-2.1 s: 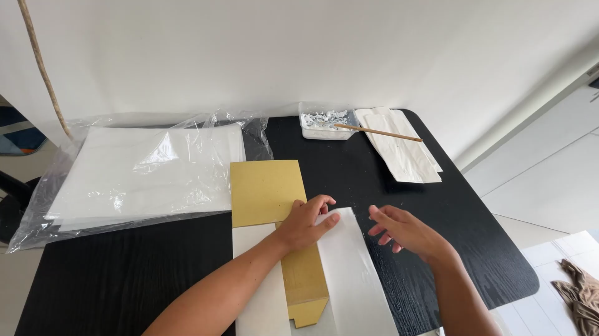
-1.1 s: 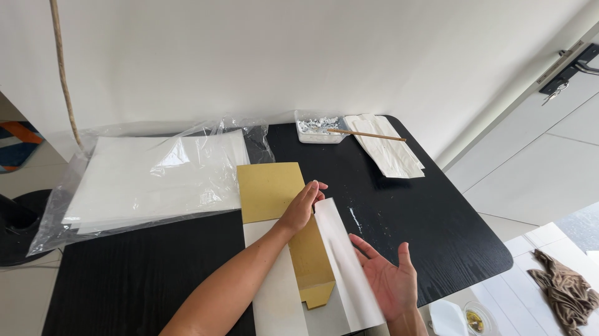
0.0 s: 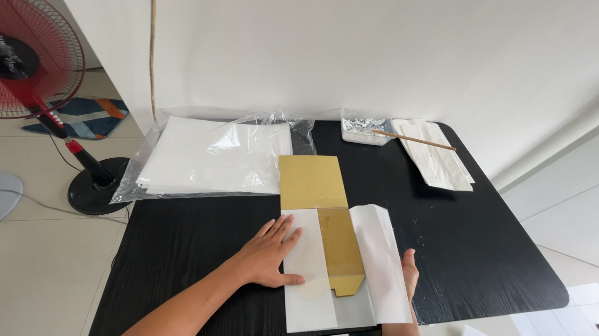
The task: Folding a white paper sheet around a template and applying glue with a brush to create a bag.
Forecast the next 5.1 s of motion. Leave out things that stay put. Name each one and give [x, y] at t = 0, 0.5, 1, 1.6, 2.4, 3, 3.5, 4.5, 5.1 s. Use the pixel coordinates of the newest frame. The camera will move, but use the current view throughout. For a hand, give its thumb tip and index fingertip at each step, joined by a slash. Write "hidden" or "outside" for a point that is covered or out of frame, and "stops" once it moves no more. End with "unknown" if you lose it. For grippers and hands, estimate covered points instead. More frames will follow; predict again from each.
white paper sheet folded into a bag: [339, 269] [331, 266] stops
left hand: [303, 282]/[301, 228] [309, 284]/[308, 224] [308, 286]/[307, 225] [307, 286]/[308, 224] [308, 285]/[308, 225] [308, 287]/[313, 227] [307, 288]/[321, 242] [305, 296]/[319, 238] [320, 284]/[314, 236]
right hand: [411, 250]/[373, 244] [405, 243]/[374, 229] [363, 243]/[340, 233] [352, 323]/[351, 315] [437, 276]/[389, 253] [366, 243]/[341, 232] [326, 246]/[319, 228] [318, 275]/[320, 242] outside/[327, 294]

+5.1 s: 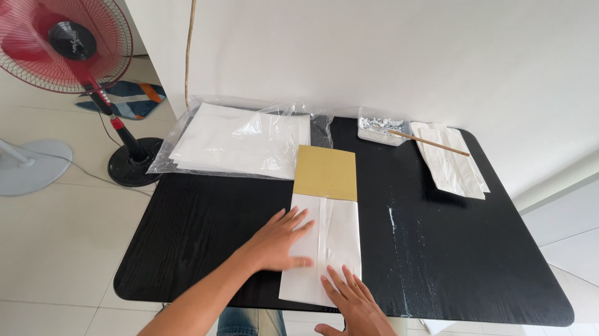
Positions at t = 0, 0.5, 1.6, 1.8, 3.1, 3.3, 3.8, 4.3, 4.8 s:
left hand: [313, 264]/[314, 221] [315, 312]/[306, 255] [316, 311]/[306, 266] [314, 311]/[305, 268] [315, 311]/[302, 269] [314, 316]/[303, 271] [311, 315]/[303, 276] [316, 312]/[318, 292] [320, 302]/[323, 296]
right hand: [313, 325]/[321, 277] [317, 308]/[324, 267] [325, 314]/[323, 296] [321, 316]/[320, 300] [329, 313]/[326, 303] [329, 312]/[327, 304] [331, 314]/[328, 307] [329, 313]/[327, 306] [334, 301]/[335, 280]

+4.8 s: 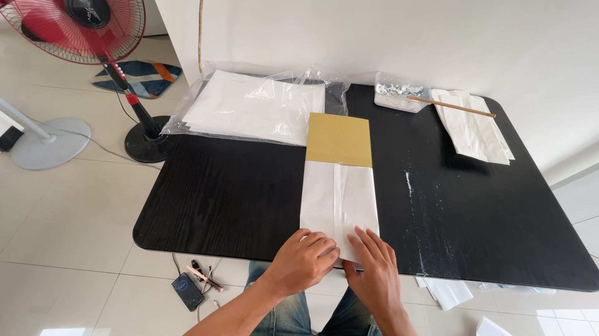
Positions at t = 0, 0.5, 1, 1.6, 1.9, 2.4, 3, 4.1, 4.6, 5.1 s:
left hand: [334, 257]/[338, 251] [298, 230]/[319, 220] [321, 216]/[327, 205] [315, 219]/[318, 211] [321, 212]/[324, 208] [322, 203]/[326, 193] [322, 204]/[326, 187] [328, 209]/[336, 194] [328, 211]/[335, 189] [330, 250]/[335, 188]
right hand: [348, 259]/[349, 238] [362, 249]/[349, 224] [351, 215]/[344, 212] [345, 218]/[337, 209] [342, 214]/[347, 204] [354, 217]/[352, 206] [359, 209]/[358, 202] [337, 228]/[346, 199] [333, 235]/[343, 192] [329, 256]/[341, 186]

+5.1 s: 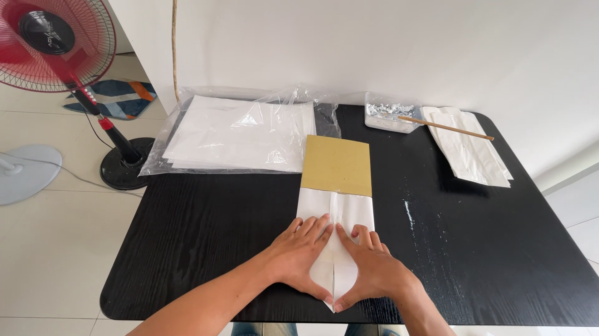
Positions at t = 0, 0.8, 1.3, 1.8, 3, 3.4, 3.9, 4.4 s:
left hand: [332, 305]/[332, 226] [313, 278]/[313, 244] [320, 283]/[322, 235] [329, 301]/[328, 224] [322, 246]/[315, 229] [319, 237]/[318, 231] [319, 242]/[321, 238] [319, 250]/[322, 248]
right hand: [332, 314]/[339, 225] [357, 285]/[356, 250] [348, 294]/[353, 240] [327, 307]/[346, 228] [348, 250]/[354, 233] [348, 243]/[350, 237] [354, 249]/[348, 243] [353, 253]/[349, 248]

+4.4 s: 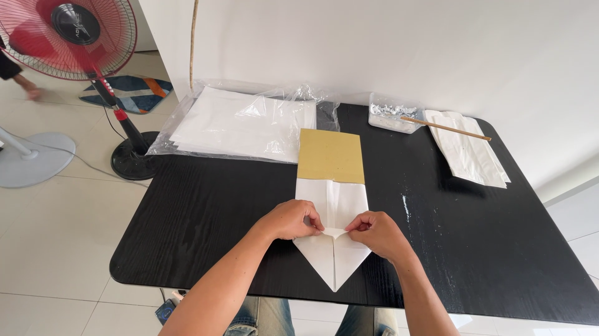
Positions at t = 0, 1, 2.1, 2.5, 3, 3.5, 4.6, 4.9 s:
white paper sheet folded into a bag: [333, 231] [333, 230] [333, 234] [330, 246] [330, 245] [330, 244] [330, 233] [336, 221]
left hand: [318, 234]/[321, 233] [327, 240]/[322, 227] [318, 258]/[324, 262] [318, 307]/[329, 280] [321, 292]/[328, 279] [325, 283]/[328, 261] [323, 262]/[320, 233] [328, 249]/[324, 222]
right hand: [350, 238]/[347, 234] [337, 247]/[349, 235] [339, 266]/[333, 257] [339, 313]/[330, 280] [342, 298]/[342, 286] [341, 290]/[347, 277] [337, 256]/[352, 257] [440, 159]/[446, 175]

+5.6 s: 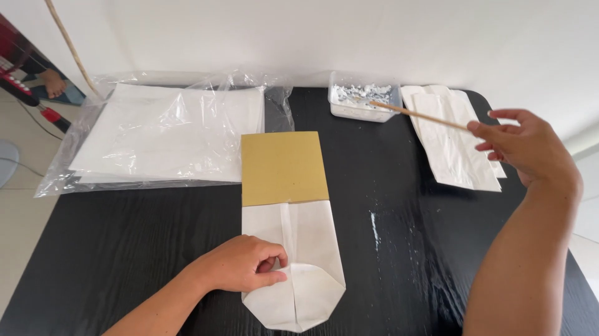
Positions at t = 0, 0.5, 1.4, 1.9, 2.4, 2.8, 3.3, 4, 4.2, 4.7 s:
white paper sheet folded into a bag: [293, 264] [294, 261] [292, 239] [289, 238] [295, 250] [295, 262] stops
wooden-handled glue brush: [432, 119] [419, 119] [396, 104] [396, 104] [451, 102] [410, 186] [359, 198] [363, 190] [370, 190] [358, 195]
left hand: [283, 278]/[280, 275] [286, 279]/[272, 277] [282, 277]/[279, 276] [281, 276]/[276, 272] [286, 265]/[278, 261] [284, 261]/[291, 249] [281, 260]/[293, 246] [280, 258]/[295, 237] stops
right hand: [470, 123]/[490, 119] [434, 131]/[458, 126] [426, 108]/[416, 106] [430, 109]/[420, 107] [524, 85]/[501, 97] [474, 130]/[456, 146] [385, 153]/[383, 167] [393, 149]/[388, 161] [403, 150]/[400, 159] [385, 155]/[383, 167]

